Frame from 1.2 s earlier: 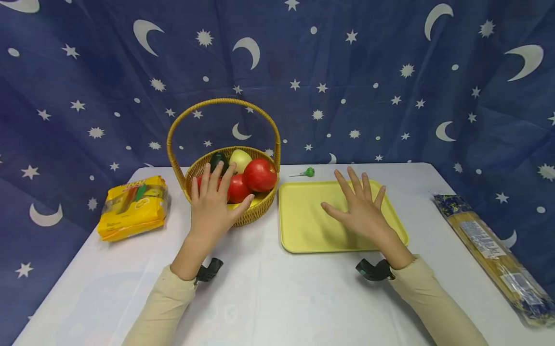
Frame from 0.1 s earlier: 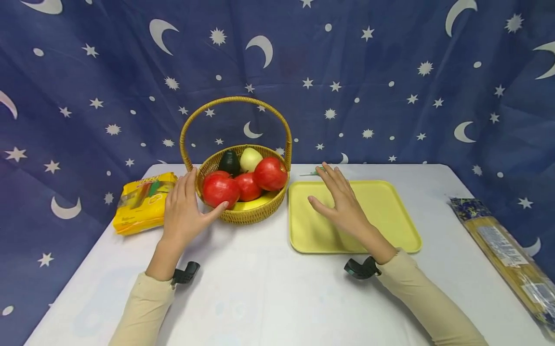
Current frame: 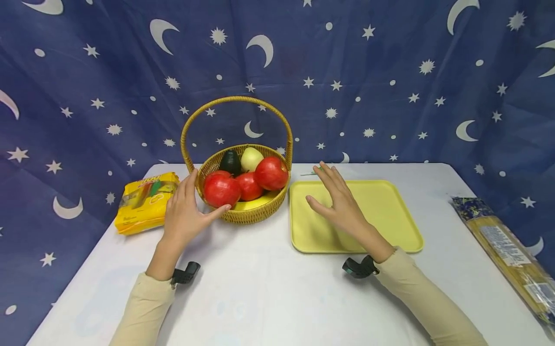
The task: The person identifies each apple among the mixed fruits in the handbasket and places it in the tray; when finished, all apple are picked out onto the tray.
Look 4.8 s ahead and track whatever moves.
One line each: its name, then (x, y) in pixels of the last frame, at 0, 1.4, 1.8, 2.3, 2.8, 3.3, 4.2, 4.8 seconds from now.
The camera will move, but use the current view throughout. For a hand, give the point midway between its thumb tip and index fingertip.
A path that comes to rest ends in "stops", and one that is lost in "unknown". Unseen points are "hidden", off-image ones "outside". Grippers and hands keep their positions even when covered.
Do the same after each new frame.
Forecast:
right hand: (310, 183) (289, 176) (280, 175) (275, 171) (272, 171) (272, 173) (268, 173) (266, 174)

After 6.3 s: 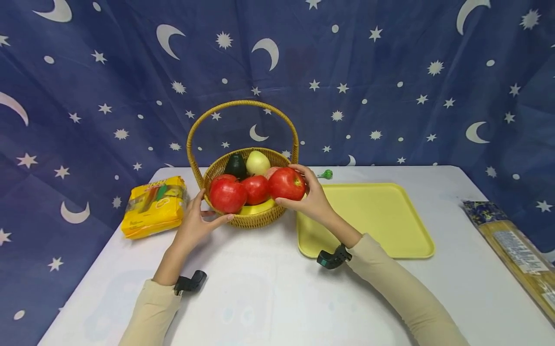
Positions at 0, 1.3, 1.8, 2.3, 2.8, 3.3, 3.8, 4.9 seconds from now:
red apple: (287, 185) (301, 181) (308, 180) (313, 180) (314, 183) (313, 188) stops
right hand: (283, 182) (298, 178) (305, 176) (309, 176) (309, 180) (308, 185) (306, 188) (312, 185)

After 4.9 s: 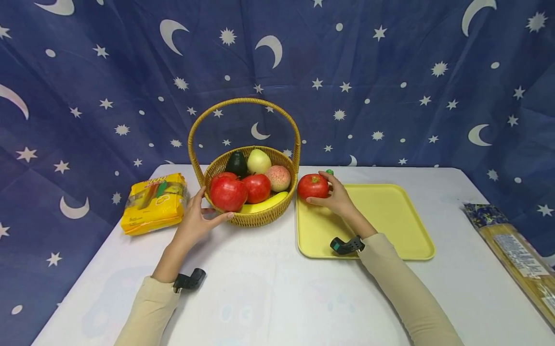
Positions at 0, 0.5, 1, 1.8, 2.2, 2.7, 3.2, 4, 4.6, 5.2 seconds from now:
right hand: (313, 185) (313, 183) (315, 177) (310, 173) (303, 177) (291, 185) (281, 189) (257, 198) (245, 194) (233, 191)

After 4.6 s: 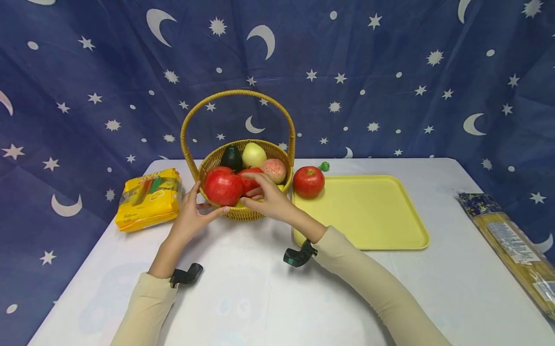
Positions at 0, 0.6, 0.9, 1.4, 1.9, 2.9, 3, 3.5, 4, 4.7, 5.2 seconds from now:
red apple: (224, 187) (224, 187) (224, 188) (225, 188) (226, 188) (234, 193) (235, 193) (246, 191) (264, 187) (288, 180) (312, 176)
right hand: (240, 188) (228, 186) (225, 184) (224, 185) (227, 185) (239, 190) (240, 191) (251, 190) (269, 186) (295, 179) (317, 174)

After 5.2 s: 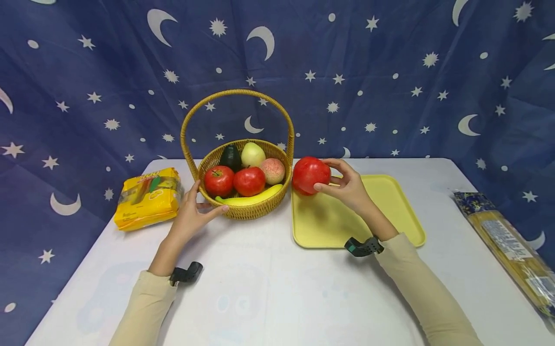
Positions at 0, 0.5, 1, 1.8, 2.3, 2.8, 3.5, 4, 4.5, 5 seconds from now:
red apple: (311, 175) (328, 173) (335, 172) (344, 174) (343, 179) stops
right hand: (316, 173) (333, 171) (341, 170) (348, 172) (346, 176) (346, 178) (343, 184) (345, 181) (351, 174) (354, 170)

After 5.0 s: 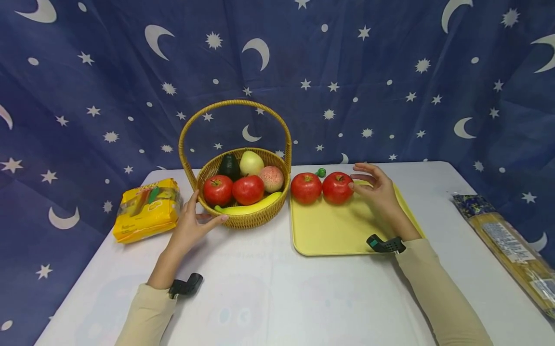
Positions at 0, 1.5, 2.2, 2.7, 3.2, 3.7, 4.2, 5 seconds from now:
right hand: (352, 174) (314, 189) (295, 191) (286, 189) (278, 189) (269, 186) (258, 184) (247, 186)

